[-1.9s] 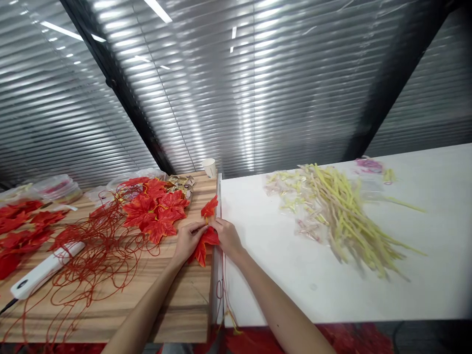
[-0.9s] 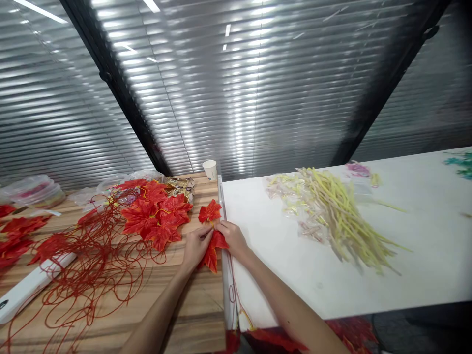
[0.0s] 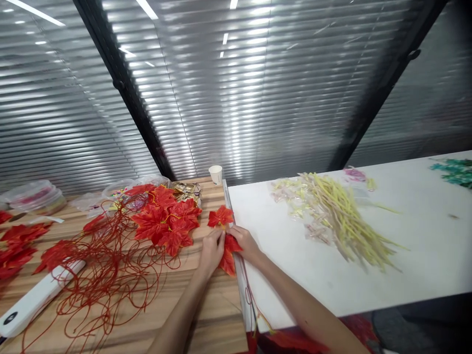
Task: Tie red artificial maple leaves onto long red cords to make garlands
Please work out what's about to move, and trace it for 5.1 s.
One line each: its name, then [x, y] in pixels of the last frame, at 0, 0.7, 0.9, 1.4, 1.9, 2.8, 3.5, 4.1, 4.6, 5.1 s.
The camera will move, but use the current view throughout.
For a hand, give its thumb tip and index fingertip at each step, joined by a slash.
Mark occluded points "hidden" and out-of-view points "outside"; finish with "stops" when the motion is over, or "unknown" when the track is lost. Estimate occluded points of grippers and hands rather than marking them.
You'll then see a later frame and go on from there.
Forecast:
red maple leaf sprig: [225, 236] [226, 242] [225, 244] [223, 248] [221, 246] [227, 223] [220, 216] [350, 277] [391, 308] [396, 328]
long red cord: [246, 285] [247, 287] [248, 286] [247, 289] [247, 288] [243, 278] [242, 279] [281, 315] [276, 351] outside
left hand: [225, 234]/[230, 235] [226, 237]/[227, 237] [227, 241]/[226, 243] [225, 239]/[226, 243] [221, 233]/[223, 235] [239, 246]/[242, 253] [235, 245]/[235, 241] [253, 351]/[255, 345] outside outside
right hand: [229, 238]/[226, 240] [231, 240]/[224, 238] [231, 241]/[224, 241] [225, 243]/[220, 236] [227, 236]/[222, 238] [237, 223]/[235, 223] [235, 226]/[233, 223] [355, 287]/[345, 282] [404, 326]/[400, 317] unknown

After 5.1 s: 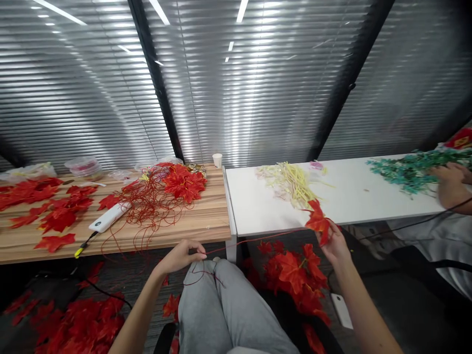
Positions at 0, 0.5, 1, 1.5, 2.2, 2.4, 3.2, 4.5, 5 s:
red maple leaf sprig: [298, 218] [299, 227] [291, 265] hidden hidden hidden hidden hidden hidden
long red cord: [243, 242] [232, 237] [232, 256] [238, 260] [232, 249] [231, 249] [240, 223] hidden [234, 214]
red maple leaf sprig: hidden hidden hidden hidden hidden hidden [195, 184] [215, 189] [221, 194]
left hand: [207, 256]/[206, 259] [194, 248]/[196, 247] [210, 259]/[211, 252] [239, 255]/[240, 255] [231, 246]/[236, 244] [211, 222]/[214, 221] [191, 191]/[195, 186] [213, 189]/[206, 182] [219, 190]/[216, 188]

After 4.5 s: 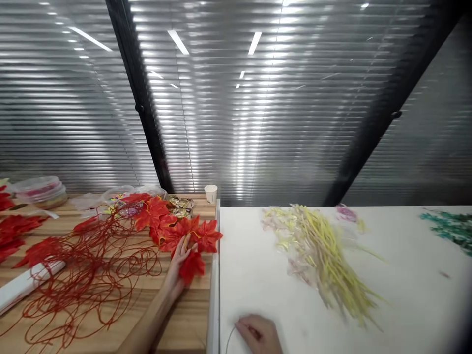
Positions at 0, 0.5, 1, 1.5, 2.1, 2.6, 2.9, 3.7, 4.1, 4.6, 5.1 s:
long red cord: hidden [219, 324] [224, 302] [227, 298] [230, 301] [230, 309] [233, 309] [224, 304] [222, 310] [234, 313] [235, 311]
red maple leaf sprig: [198, 250] [204, 262] [198, 263] [195, 268] [201, 249] [208, 257] [210, 260] [206, 258] [205, 258] [208, 259] [210, 261]
red maple leaf sprig: [177, 237] [183, 249] [169, 257] stops
left hand: [193, 251]/[187, 234] [201, 255]/[200, 248] [197, 251]/[188, 237] [192, 242]/[199, 244] [204, 245]/[201, 231] [214, 255]/[212, 261] [220, 266]/[218, 271] [211, 252]/[211, 254] [205, 251]/[208, 240] [209, 253]/[211, 240] [213, 258]/[212, 240]

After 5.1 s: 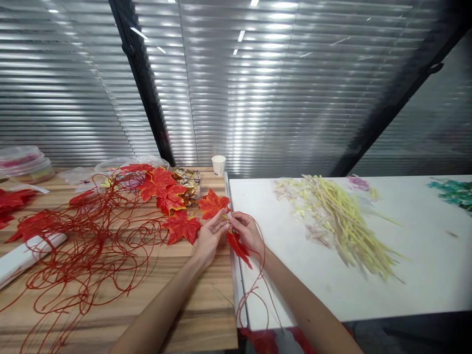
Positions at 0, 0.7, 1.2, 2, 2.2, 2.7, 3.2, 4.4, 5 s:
long red cord: [260, 273] [261, 271] [260, 272] [257, 272] [256, 272] [248, 262] stops
right hand: [231, 219]/[231, 220] [233, 218]/[233, 220] [232, 219]/[232, 220] [229, 222]/[228, 225] [228, 222]/[226, 224] [229, 221]/[223, 222] stops

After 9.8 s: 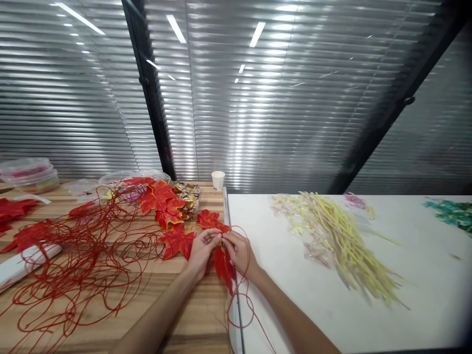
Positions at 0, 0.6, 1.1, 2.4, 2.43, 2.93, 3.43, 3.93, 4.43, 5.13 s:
long red cord: [245, 279] [242, 286] [246, 292] [251, 304] [249, 303] [242, 295] [300, 299] [300, 326] [271, 312] [243, 330]
red maple leaf sprig: [220, 248] [218, 255] [227, 249] [253, 229] [256, 230] [265, 245] [426, 328] outside outside hidden
left hand: [221, 237]/[219, 232] [222, 238]/[226, 238] [223, 237]/[224, 234] [252, 281]/[259, 282] [252, 282]/[258, 283] [250, 273]/[251, 281] [251, 305]/[251, 315] [244, 319]/[245, 319] [254, 306]/[251, 314] [240, 290]/[239, 302]
right hand: [224, 239]/[218, 242] [220, 240]/[220, 243] [220, 238]/[221, 252] [253, 225]/[251, 232] [256, 226]/[254, 233] [266, 240]/[266, 246] [416, 333]/[424, 343] outside outside outside

